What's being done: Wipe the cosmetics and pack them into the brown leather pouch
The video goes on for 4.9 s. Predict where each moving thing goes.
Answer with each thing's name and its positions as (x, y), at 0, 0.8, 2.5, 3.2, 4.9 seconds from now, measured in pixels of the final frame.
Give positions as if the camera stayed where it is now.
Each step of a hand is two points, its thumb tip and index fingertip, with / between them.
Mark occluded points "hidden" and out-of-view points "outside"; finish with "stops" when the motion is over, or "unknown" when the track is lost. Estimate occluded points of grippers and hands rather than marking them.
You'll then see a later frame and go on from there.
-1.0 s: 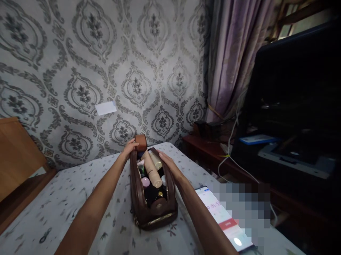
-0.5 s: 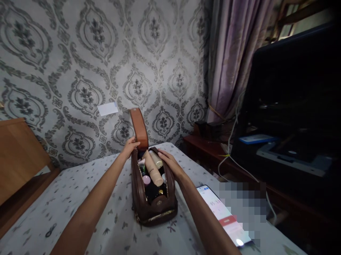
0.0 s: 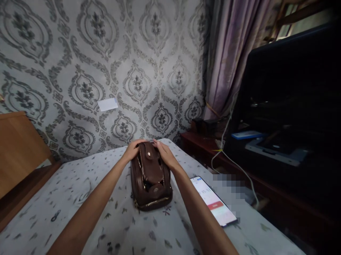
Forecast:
left hand: (144, 145)/(148, 142) (150, 176)/(150, 159) (140, 140)/(139, 140) (140, 142)/(138, 142) (149, 137)/(148, 136)
right hand: (157, 141)/(150, 140) (155, 166)/(155, 156) (158, 183)/(151, 172) (157, 183)/(151, 172) (152, 180)/(155, 165)

